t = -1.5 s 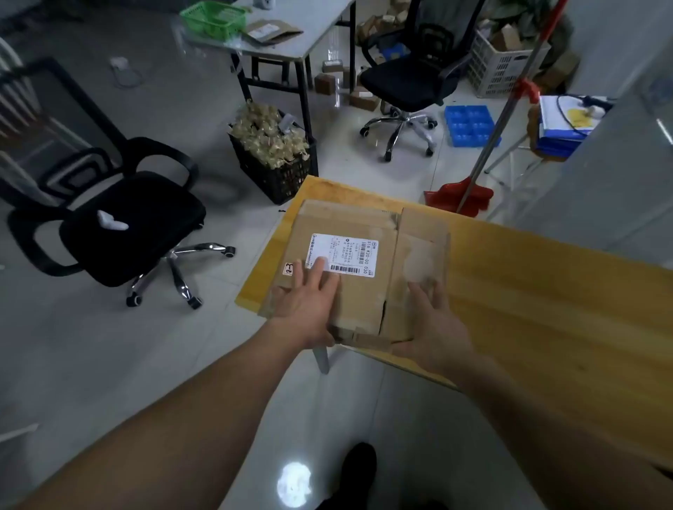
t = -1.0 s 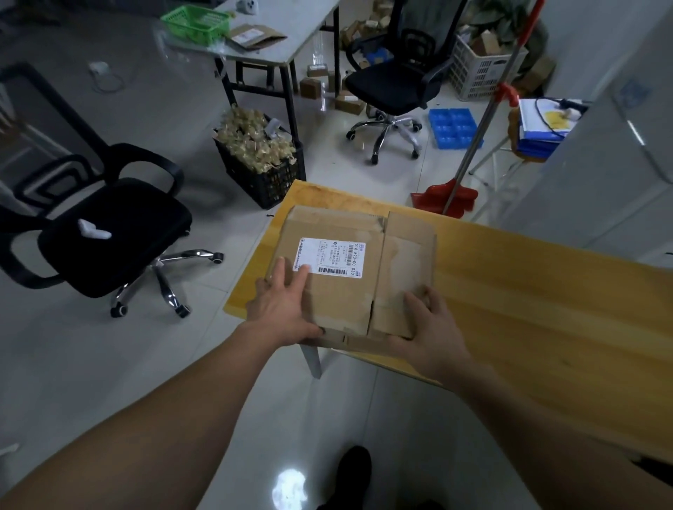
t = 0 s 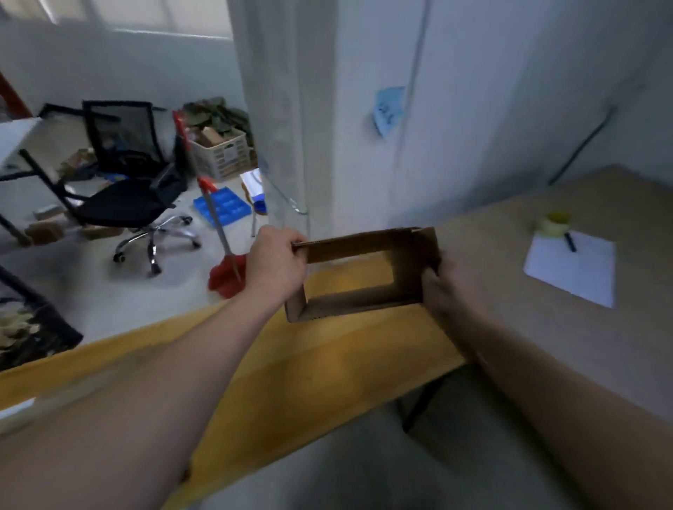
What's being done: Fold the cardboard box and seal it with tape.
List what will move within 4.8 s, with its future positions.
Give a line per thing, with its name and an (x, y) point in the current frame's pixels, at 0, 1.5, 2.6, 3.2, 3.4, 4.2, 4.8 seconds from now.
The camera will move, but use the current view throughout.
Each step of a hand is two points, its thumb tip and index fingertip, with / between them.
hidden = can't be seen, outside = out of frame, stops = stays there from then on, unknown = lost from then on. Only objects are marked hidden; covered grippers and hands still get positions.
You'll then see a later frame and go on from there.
brown cardboard box: (363, 273) (626, 316) (631, 341) (654, 368) (667, 376) (661, 373) (667, 381)
left hand: (301, 241)/(309, 241) (619, 263)/(623, 266) (645, 281)/(627, 277) (660, 320)/(652, 314) outside outside outside
right hand: (425, 265)/(422, 265) outside outside outside outside outside outside

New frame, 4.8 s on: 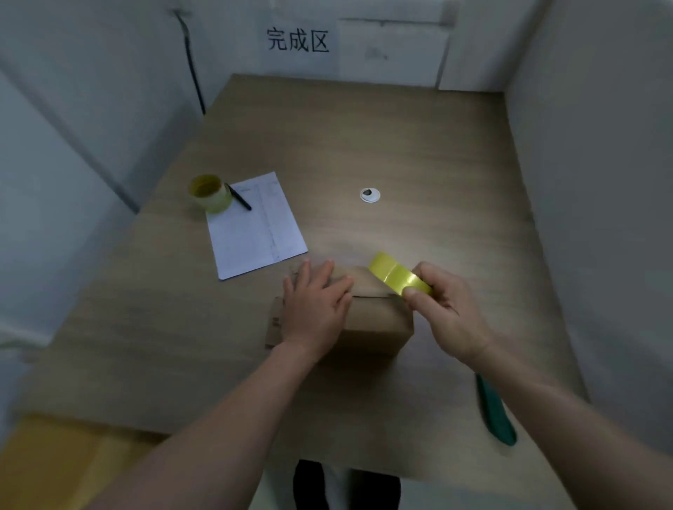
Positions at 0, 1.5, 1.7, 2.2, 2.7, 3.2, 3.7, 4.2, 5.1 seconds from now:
brown cardboard box: (360, 312) (349, 318) (349, 318) (349, 318) (349, 318) (340, 314) (353, 314) (356, 306) (361, 307)
yellow tape roll: (400, 277) (342, 272) (329, 275) (330, 279) (314, 275) (318, 274) (344, 268) (427, 301) (431, 329)
left hand: (348, 292)/(349, 284) (329, 259)/(332, 268) (318, 257)/(322, 267) (304, 276)/(305, 285) (261, 284)/(264, 288) (278, 307)/(281, 296) (294, 277)/(300, 264) (297, 276)/(300, 262) (345, 293)/(336, 257)
right hand: (405, 291)/(411, 302) (362, 277)/(378, 280) (355, 299)/(370, 277) (371, 277)/(374, 270) (365, 277)/(360, 263) (364, 278)/(357, 265) (369, 280)/(378, 276) (407, 277)/(417, 279) (394, 295)/(400, 275)

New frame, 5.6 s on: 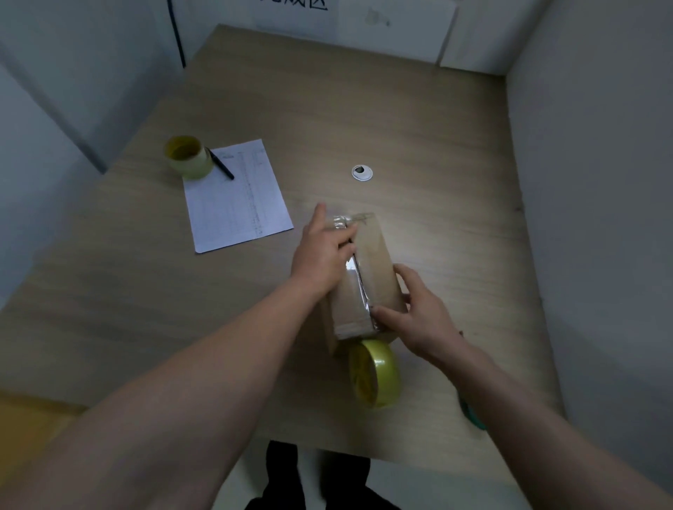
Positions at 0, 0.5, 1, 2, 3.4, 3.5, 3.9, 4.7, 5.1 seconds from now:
brown cardboard box: (360, 282) (351, 272) (351, 268) (363, 264) (363, 264) (363, 264) (360, 261) (368, 266) (368, 266)
yellow tape roll: (374, 372) (374, 372) (365, 356) (356, 363) (356, 358) (357, 358) (345, 371) (365, 326) (400, 314)
green utility knife: (471, 410) (471, 410) (471, 410) (460, 375) (450, 352) (476, 401) stops
left hand: (352, 243)/(356, 228) (359, 303)/(347, 275) (366, 335)/(347, 327) (359, 329)/(360, 329) (357, 320)/(352, 329) (357, 319)/(353, 327) (354, 331)/(350, 337) (363, 288)/(364, 293) (382, 275)/(389, 276)
right hand: (372, 309)/(390, 269) (369, 298)/(375, 252) (365, 284)/(373, 240) (456, 390)/(467, 369) (448, 351)/(461, 334) (416, 319)/(432, 290) (359, 303)/(361, 279) (379, 307)/(379, 280) (396, 295)/(383, 271)

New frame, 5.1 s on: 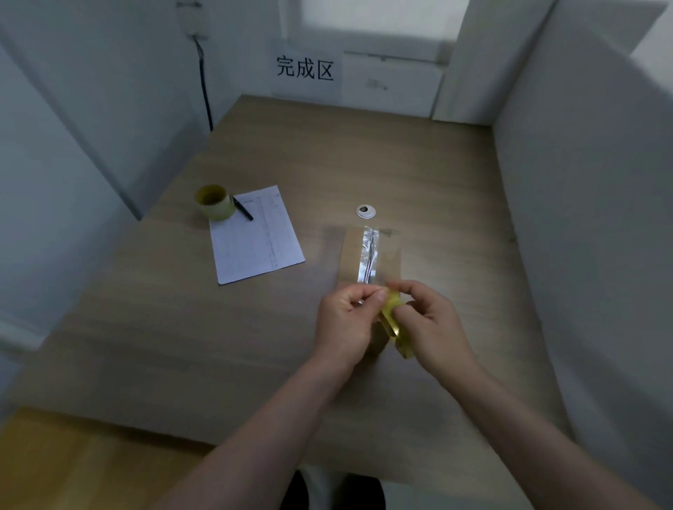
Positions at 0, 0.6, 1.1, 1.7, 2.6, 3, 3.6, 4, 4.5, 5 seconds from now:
brown cardboard box: (371, 271) (371, 271) (371, 271) (371, 271) (363, 287) (367, 281) (373, 280) (375, 284) (375, 289) (382, 278)
yellow tape roll: (396, 323) (403, 313) (387, 313) (416, 318) (409, 325) (407, 326) (406, 325) (398, 354) stops
left hand: (381, 292)/(387, 293) (363, 280)/(372, 282) (373, 297)/(376, 304) (331, 293)/(333, 304) (325, 305)/(325, 316) (376, 323)/(377, 294) (386, 320)/(376, 299) (366, 303)/(371, 290) (340, 297)/(323, 282) (374, 330)/(387, 298)
right hand: (393, 308)/(382, 288) (395, 293)/(393, 293) (378, 296)/(379, 295) (397, 318)/(396, 295) (394, 320)/(392, 295) (390, 327)/(390, 301) (389, 336)/(395, 314) (383, 327)/(380, 319) (383, 326)/(383, 323) (382, 345)/(380, 328)

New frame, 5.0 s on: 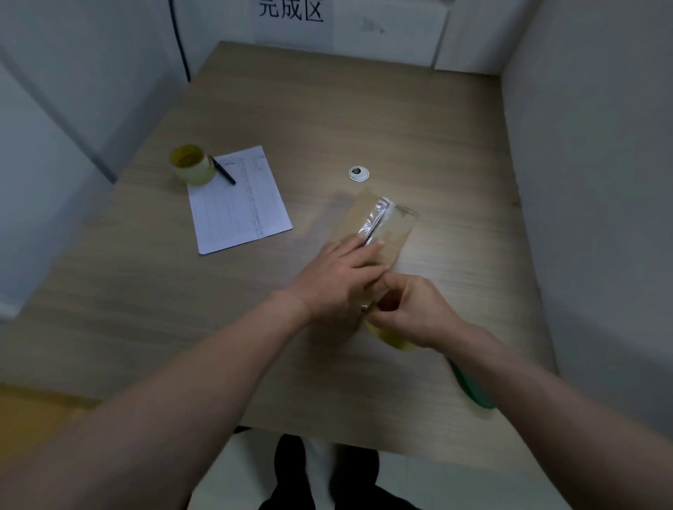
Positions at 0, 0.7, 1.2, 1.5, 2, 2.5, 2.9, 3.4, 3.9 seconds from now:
brown cardboard box: (370, 247) (340, 257) (332, 258) (331, 259) (327, 260) stops
yellow tape roll: (391, 332) (399, 302) (407, 277) (411, 273) (417, 269) stops
green utility knife: (471, 385) (471, 385) (471, 385) (471, 385) (463, 366) (455, 349) (418, 329) (445, 345) (462, 373)
left hand: (363, 302)/(378, 269) (387, 298)/(397, 263) (397, 291)/(407, 276) (404, 286)/(408, 270) (401, 280)/(403, 272) stops
right hand: (370, 319)/(369, 301) (393, 311)/(408, 313) (408, 292)/(411, 291) (407, 282)/(409, 282) (446, 317)/(460, 297) (458, 369)/(460, 357) (415, 343)/(411, 330) (449, 354)/(451, 342) (402, 290)/(406, 259)

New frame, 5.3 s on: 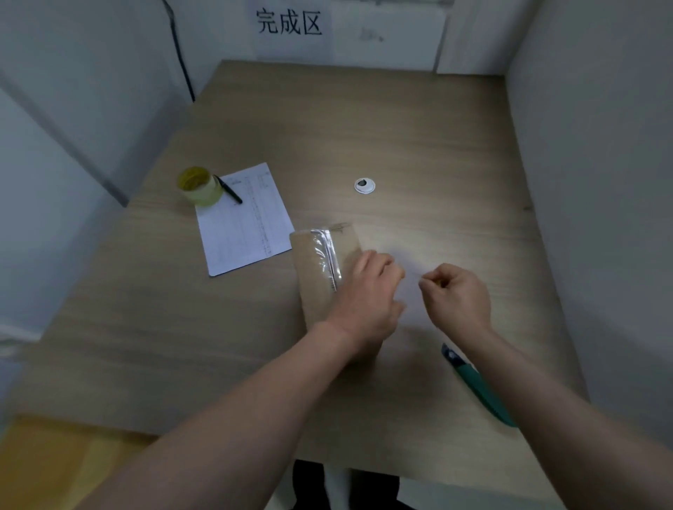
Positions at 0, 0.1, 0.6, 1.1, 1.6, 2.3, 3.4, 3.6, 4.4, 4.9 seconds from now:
brown cardboard box: (329, 284) (330, 285) (324, 301) (319, 298) (334, 287) (334, 282) (334, 282) (334, 282) (334, 285) (342, 288)
yellow tape roll: hidden hidden (439, 249) (396, 272) (398, 311) hidden (388, 285) (373, 305) (391, 313) (401, 318)
left hand: (400, 302)/(394, 279) (405, 309)/(378, 269) (319, 331)/(345, 308) (328, 319)/(347, 313) (339, 329)/(353, 295) (368, 310)/(359, 315) (351, 303)/(353, 305) (344, 297)/(342, 310) (336, 316)/(329, 330) (331, 316)/(326, 327)
right hand: (424, 279)/(423, 285) (425, 277)/(424, 283) (424, 245)/(421, 250) (388, 281)/(386, 284) (388, 300)/(389, 305) (370, 311)/(372, 312) (354, 305)/(355, 302) (367, 320)/(352, 272) (370, 308)/(369, 282) (390, 327)/(370, 289)

